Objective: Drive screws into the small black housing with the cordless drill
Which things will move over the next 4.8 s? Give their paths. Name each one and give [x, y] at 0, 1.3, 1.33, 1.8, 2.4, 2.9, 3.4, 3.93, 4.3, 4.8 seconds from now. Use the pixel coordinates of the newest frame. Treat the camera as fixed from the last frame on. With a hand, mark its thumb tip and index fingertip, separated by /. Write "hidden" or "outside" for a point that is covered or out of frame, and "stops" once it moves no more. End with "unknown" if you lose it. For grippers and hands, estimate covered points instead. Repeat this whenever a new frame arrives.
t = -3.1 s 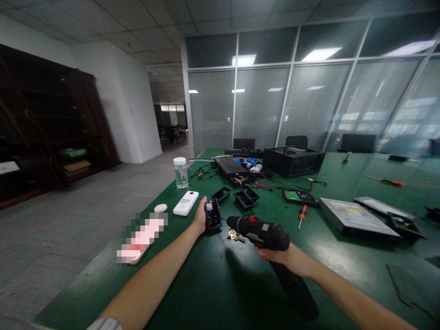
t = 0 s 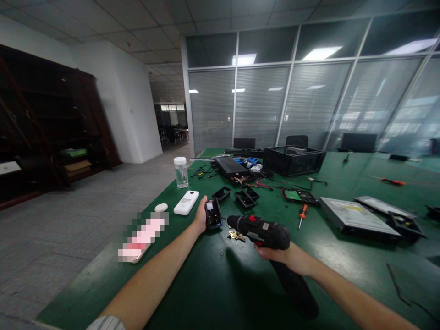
right hand: [259, 252]/[254, 248] [259, 253]/[252, 245] [259, 253]/[252, 244] [259, 252]/[254, 247] [260, 252]/[257, 249] [259, 252]/[259, 251] stops

